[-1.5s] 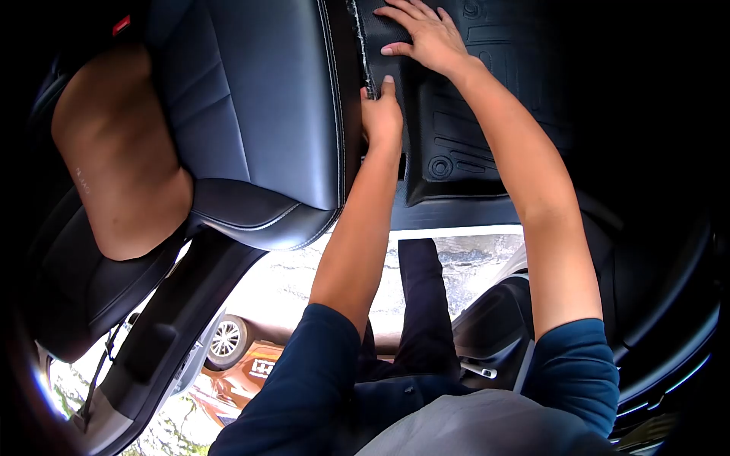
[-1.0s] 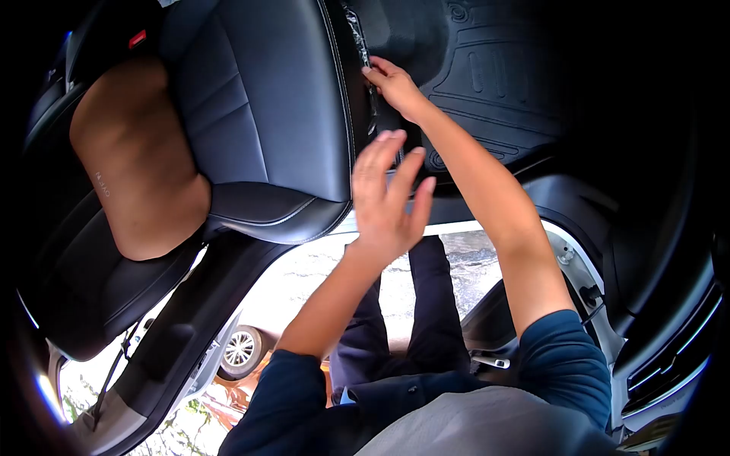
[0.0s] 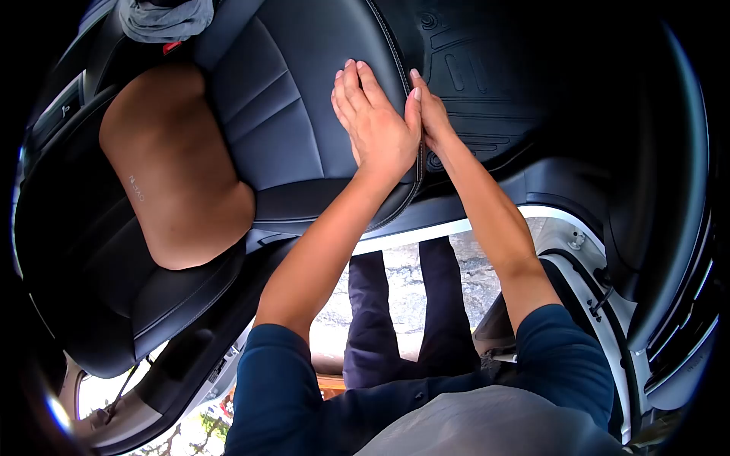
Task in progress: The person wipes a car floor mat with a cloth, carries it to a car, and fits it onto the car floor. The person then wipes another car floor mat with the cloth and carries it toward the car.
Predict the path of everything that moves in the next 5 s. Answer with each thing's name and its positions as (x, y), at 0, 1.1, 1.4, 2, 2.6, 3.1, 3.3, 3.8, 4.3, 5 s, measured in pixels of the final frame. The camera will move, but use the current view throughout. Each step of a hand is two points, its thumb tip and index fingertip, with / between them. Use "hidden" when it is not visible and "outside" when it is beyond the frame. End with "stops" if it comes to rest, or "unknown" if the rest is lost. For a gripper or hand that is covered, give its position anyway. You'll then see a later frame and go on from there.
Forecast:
black leather car seat: (279, 137) (270, 127) (270, 127) (270, 127) (266, 138) (267, 139) (268, 136) (259, 146) stops
left hand: (416, 93)/(361, 66) (418, 103)/(369, 69) (415, 100)/(366, 66) (412, 109)/(369, 76) (393, 159)/(377, 159) (425, 154)/(395, 144) (422, 156)/(392, 144) (352, 189)/(340, 203) (354, 186)/(344, 191) (365, 311)/(361, 303)
right hand: (416, 69)/(411, 97) (431, 145)/(451, 104) (499, 115)/(535, 89) (468, 151)/(481, 135) (430, 123)/(410, 124) (422, 96)/(398, 106) (418, 98)/(395, 108) (305, 36)/(288, 10) outside (417, 362)/(413, 370)

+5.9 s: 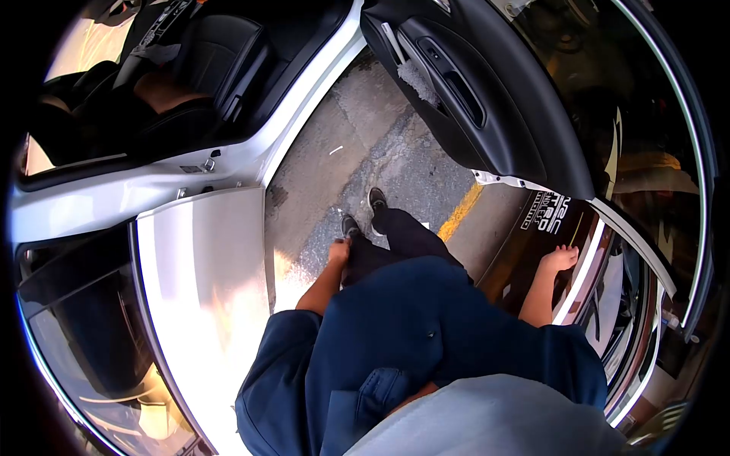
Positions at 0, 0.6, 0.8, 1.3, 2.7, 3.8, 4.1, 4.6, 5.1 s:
white car door: (519, 103) (568, 169) (567, 230) (513, 439) (513, 439) hidden hidden hidden hidden
left hand: (348, 235)/(343, 242) (352, 294)/(346, 298) (354, 305)/(348, 307) (347, 301)/(346, 304) (460, 25)/(458, 26) (568, 17)/(566, 17) (591, 33)/(588, 32) (617, 51)/(616, 52) (642, 70)/(640, 73)
right hand: (577, 248)/(575, 246) (675, 283)/(678, 242) (658, 318)/(669, 275) (549, 407)/(584, 383) unknown

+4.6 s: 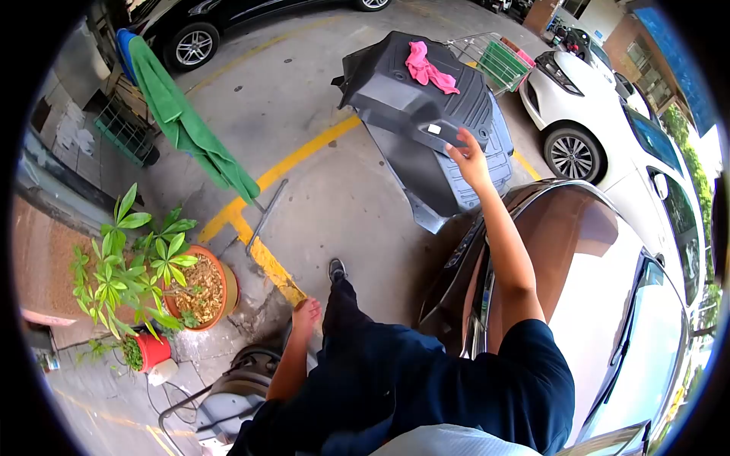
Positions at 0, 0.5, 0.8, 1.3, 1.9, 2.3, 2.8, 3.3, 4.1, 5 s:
pink cloth: (428, 70) (417, 60) (405, 59) (368, 113) (415, 95) (424, 135) (443, 104) (410, 77) (381, 61) (455, 62)
left hand: (309, 299)/(313, 299) (325, 126)/(336, 136) (333, 114)/(348, 112) (341, 109)/(354, 105) (338, 105)/(352, 107) (338, 114)/(350, 115) (334, 116)/(345, 119) (339, 114)/(350, 117) stops
right hand: (449, 145)/(462, 127) (413, 62)/(436, 54) (390, 48)/(393, 42) (378, 116)/(376, 106) (412, 88)/(419, 81) (432, 140)/(436, 132) (450, 111)/(454, 102) (390, 73)/(388, 63) (377, 47)/(376, 49) (462, 58)/(463, 58)

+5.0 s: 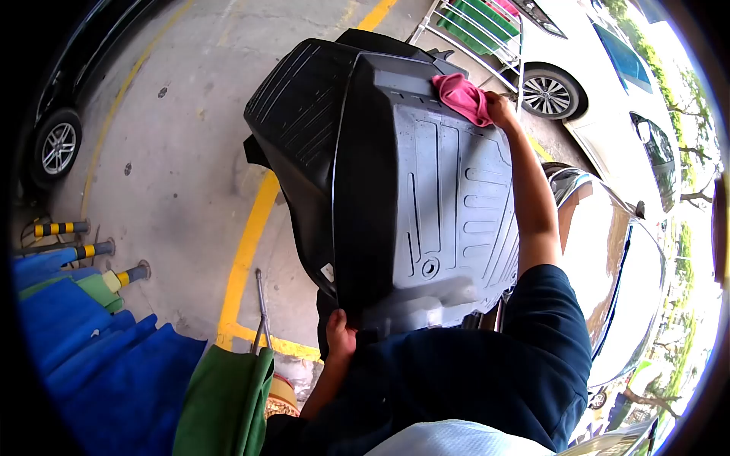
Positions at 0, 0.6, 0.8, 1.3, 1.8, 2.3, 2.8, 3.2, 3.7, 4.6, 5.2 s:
black molded car floor mat: (445, 199) (440, 204) (435, 199) (427, 201) (426, 207) (422, 205) (411, 199) (411, 206) (435, 205) (479, 293) (525, 306)
pink cloth: (462, 98) (479, 133) (437, 138) (452, 82) (453, 224) (523, 209) (488, 151) (515, 152) (525, 168) (508, 282) (502, 360)
left hand: (340, 310)/(346, 308) (342, 310)/(347, 307) (341, 309)/(346, 305) (337, 313)/(342, 305) (335, 308)/(340, 301) (333, 310)/(338, 304) (333, 310)/(337, 301) (326, 310)/(332, 301) (367, 315)/(374, 304) (419, 369)/(424, 356) (514, 401)/(534, 386)
right hand: (480, 99)/(477, 93) (474, 142)/(482, 125) (456, 158)/(468, 133) (459, 86)/(455, 81) (475, 211)/(470, 192) (525, 220)/(530, 203) (484, 118)/(479, 107) (529, 161)/(524, 153) (527, 196)/(524, 183) (504, 302)/(514, 288) (539, 345)/(531, 328)

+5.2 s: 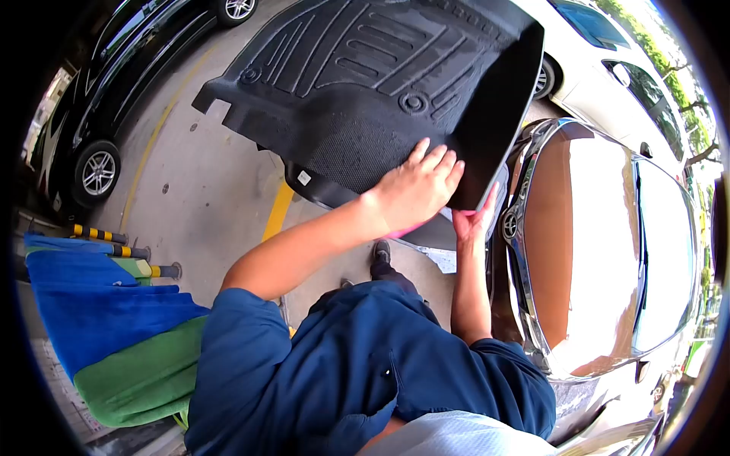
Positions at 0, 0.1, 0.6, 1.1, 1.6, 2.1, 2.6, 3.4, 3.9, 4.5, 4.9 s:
black molded car floor mat: (382, 80) (370, 109) (389, 146) (373, 148) (380, 147) (384, 146) (389, 137) (388, 138) (388, 140) (379, 141) (374, 138)
pink cloth: (462, 213) (469, 224) (472, 222) (378, 184) (372, 205) (457, 157) (492, 130) (441, 70) (367, 80) (305, 150) (335, 172)
left hand: (444, 187)/(457, 163) (420, 220)/(431, 201) (342, 233)/(319, 221) (314, 215)/(339, 202) (317, 207)/(338, 197) (330, 212)/(341, 205) (338, 213)/(343, 207) (342, 218)/(341, 209) (340, 217)/(338, 211) (345, 223)/(342, 217) (340, 214)/(338, 209)
right hand: (493, 183)/(473, 165) (505, 199)/(479, 180) (477, 205)/(475, 200) (356, 220)/(348, 201) (399, 228)/(386, 215) (435, 182)/(439, 166) (506, 118)/(520, 121) (443, 74)/(447, 65) (384, 75)/(375, 66) (319, 170)/(304, 169) (344, 169)/(327, 160)

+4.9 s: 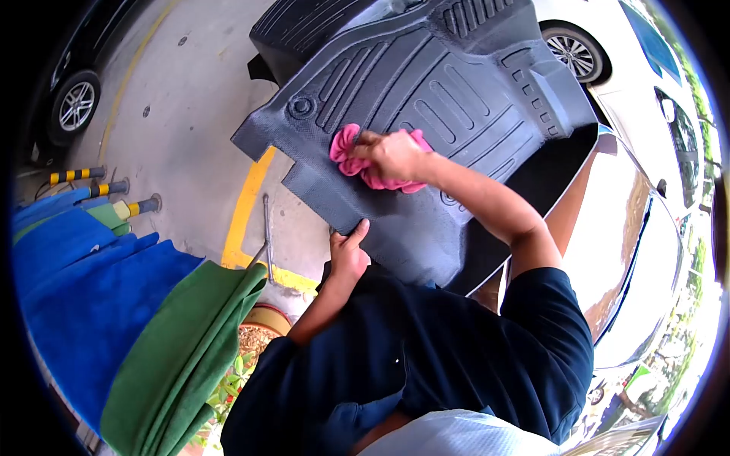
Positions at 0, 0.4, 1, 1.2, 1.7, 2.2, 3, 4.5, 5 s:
black molded car floor mat: (428, 125) (441, 127) (430, 139) (431, 137) (432, 164) (448, 150) (454, 175) outside hidden
pink cloth: (365, 157) (384, 128) (494, 189) (457, 217) (439, 206) (454, 212) (516, 141) outside hidden
left hand: (366, 220)/(363, 211) (360, 219)/(357, 207) (357, 217)/(354, 203) (353, 216)/(350, 202) (352, 222)/(350, 207) (352, 224)/(347, 210) (326, 224)/(314, 199) outside unknown
right hand: (377, 156)/(356, 137) (396, 146)/(388, 133) (492, 203)/(491, 185) (462, 225)/(470, 202) (422, 216)/(420, 197) (424, 184)/(430, 160) (507, 143)/(512, 132) (330, 316)/(319, 305) unknown

